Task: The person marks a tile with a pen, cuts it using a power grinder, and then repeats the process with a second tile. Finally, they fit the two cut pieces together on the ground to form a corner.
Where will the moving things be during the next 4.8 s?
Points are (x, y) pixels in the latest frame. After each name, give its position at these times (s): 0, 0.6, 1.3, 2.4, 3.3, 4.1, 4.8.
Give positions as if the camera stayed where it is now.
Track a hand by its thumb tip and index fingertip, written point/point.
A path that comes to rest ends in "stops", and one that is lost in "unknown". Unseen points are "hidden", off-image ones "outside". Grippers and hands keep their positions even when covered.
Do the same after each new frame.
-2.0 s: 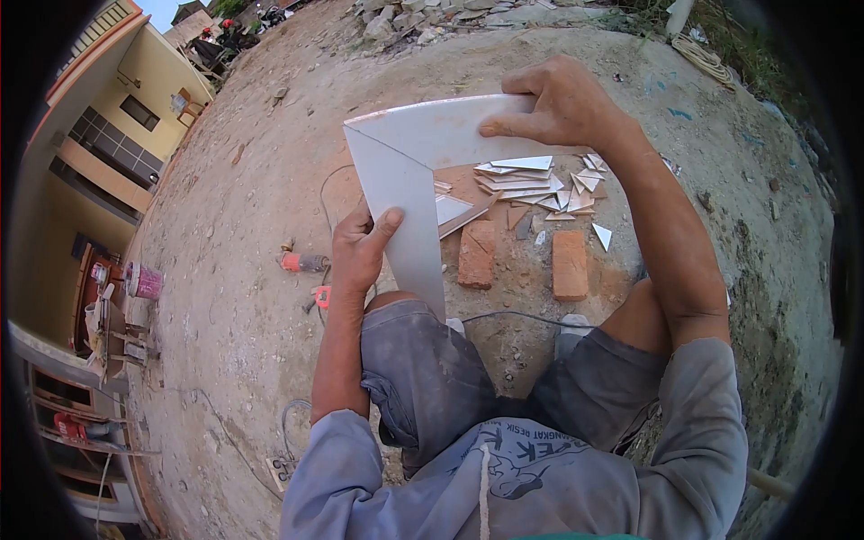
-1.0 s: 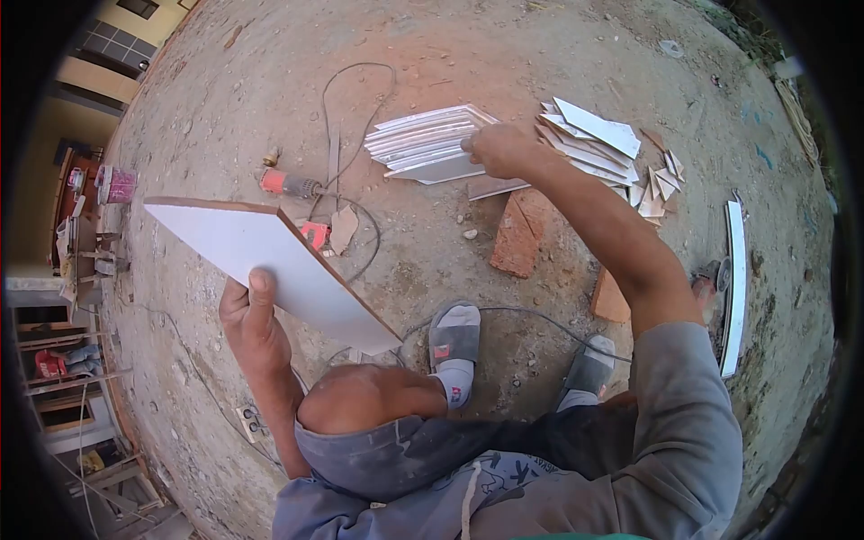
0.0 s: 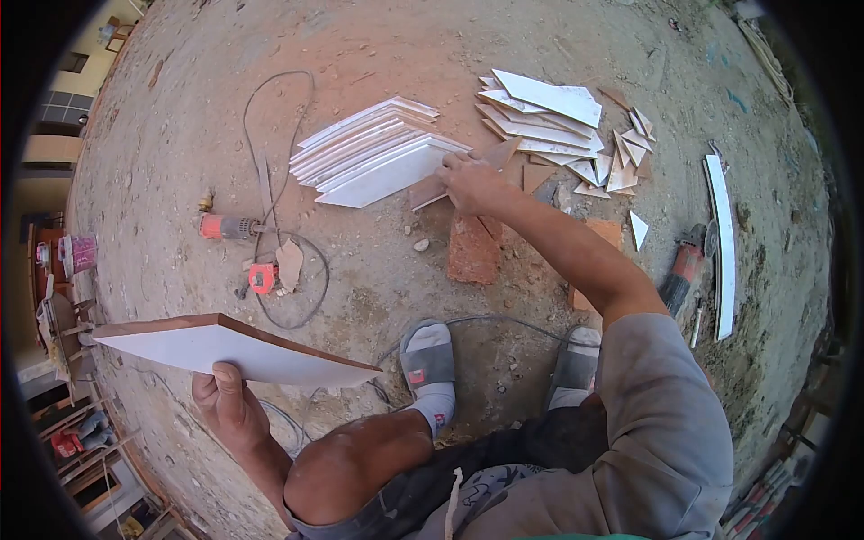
white mitre-cut tile: (232, 352) (245, 338) (305, 317) (313, 288) (226, 407) (420, 279) (320, 324)
marbled tile offcut: (459, 175) (490, 117) (564, 92) (550, 92) stops
long clean white tile strip: (724, 246) (724, 246) (724, 246) (728, 242) (734, 336) (617, 261) (414, 265)
long dirt-stained white tile strip: hidden hidden hidden hidden (734, 345) (616, 283) hidden
left hand: (213, 370)/(219, 340) (231, 350)/(244, 331) (239, 310)/(255, 284) (292, 273)/(312, 277) (206, 402)/(241, 388) (436, 229)/(420, 252) (295, 297)/(313, 327)
right hand: (453, 193)/(443, 176) (534, 120)/(527, 111) (634, 134)/(627, 121) (716, 279)/(736, 266) (718, 361)/(725, 353) (640, 329)/(661, 284) (422, 281)/(395, 258)

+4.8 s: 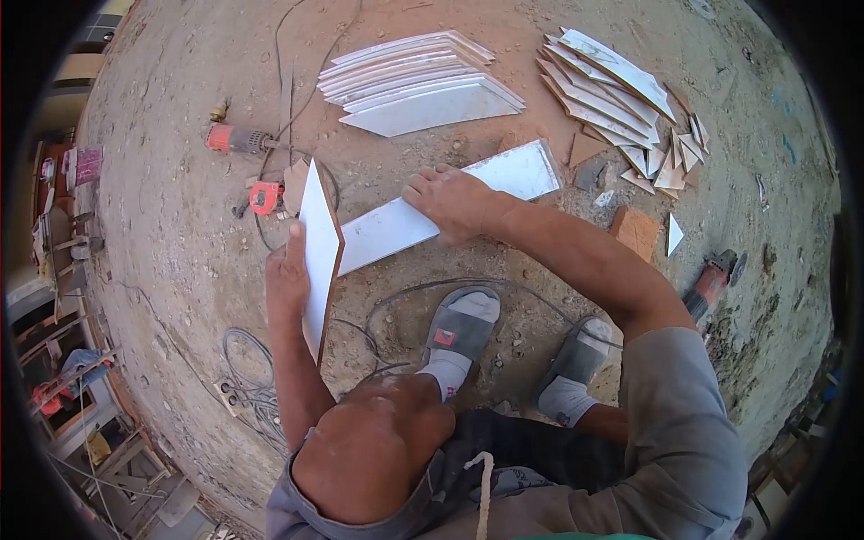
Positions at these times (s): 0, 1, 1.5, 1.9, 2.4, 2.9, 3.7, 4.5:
white mitre-cut tile: (320, 256) (324, 263) (340, 276) (358, 261) (381, 248) (360, 248) (367, 253) (318, 261)
long clean white tile strip: (439, 209) (441, 212) (460, 228) (471, 168) (530, 192) (517, 198) (511, 193) (480, 151)
left hand: (296, 220)/(310, 259) (292, 223)/(317, 255) (307, 235)/(337, 252) (331, 222)/(348, 250) (351, 204)/(367, 233) (332, 202)/(357, 223) (337, 200)/(358, 229) (281, 223)/(314, 248)
right hand: (444, 228)/(419, 197) (445, 219)/(425, 193) (497, 251)/(488, 205) (491, 235)/(525, 194) (503, 226)/(540, 208) (509, 202)/(492, 187) (494, 215)/(483, 197) (507, 191)/(518, 133)

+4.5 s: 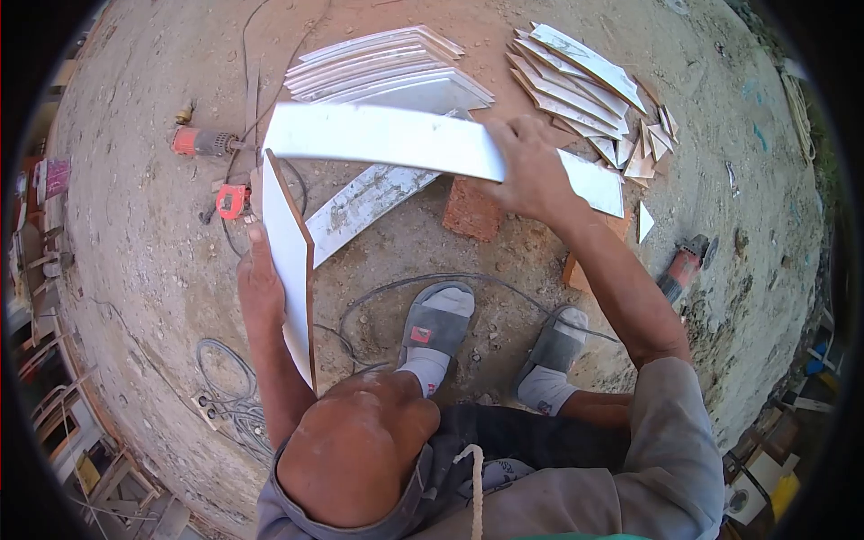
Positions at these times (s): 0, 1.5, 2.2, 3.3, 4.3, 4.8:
white mitre-cut tile: (290, 263) (457, 220) (465, 211) (456, 220) (457, 218) (430, 242)
long clean white tile strip: (452, 144) (462, 225) (470, 217) (450, 233) (447, 234) (424, 255)
left hand: (250, 225)/(285, 250) (461, 180)/(444, 195) (476, 197)/(452, 187) (450, 262)/(422, 211) (450, 260)/(425, 212) (425, 293)/(386, 245)
right hand: (479, 184)/(490, 126) (511, 189)/(500, 196) (517, 183)/(511, 191) (508, 180)/(515, 186) (510, 182)/(515, 186) (551, 196)/(546, 202)

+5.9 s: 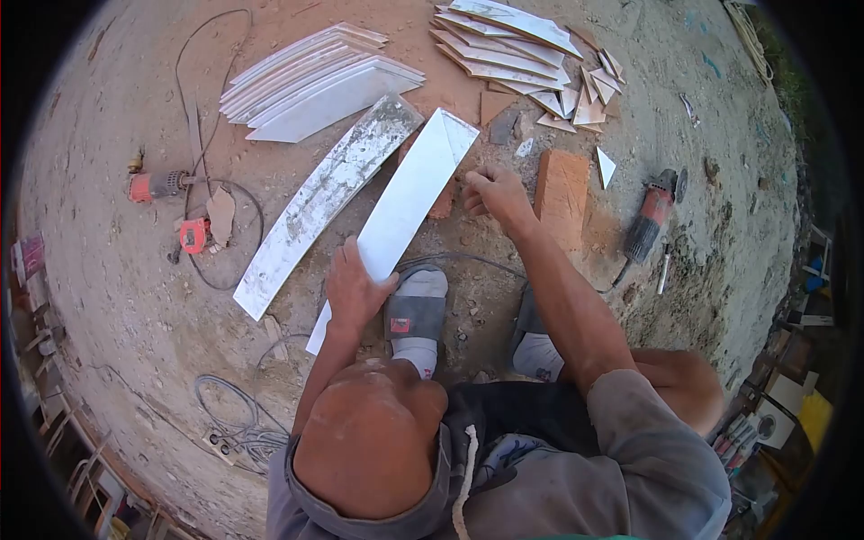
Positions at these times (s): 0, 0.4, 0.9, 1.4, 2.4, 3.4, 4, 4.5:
white mitre-cut tile: (402, 202) (408, 197) (407, 197) (405, 200) (406, 199) (402, 205) (402, 203) (374, 253)
long clean white tile strip: (394, 221) (401, 216) (399, 213) (405, 206) (402, 211) (394, 223) (393, 222) (367, 267)
left hand: (391, 279)/(354, 238) (391, 278)/(355, 235) (390, 277)/(356, 236) (391, 278)/(356, 235) (392, 277)/(353, 235) (390, 276)/(356, 236) (388, 275)/(356, 237) (380, 309)/(318, 277)
right hand: (468, 175)/(468, 183) (451, 167)/(456, 173) (474, 151)/(480, 141) (448, 130)/(446, 108) (470, 121)/(465, 100) (537, 191)/(547, 173) (630, 229)/(649, 240) (646, 222)/(651, 231)

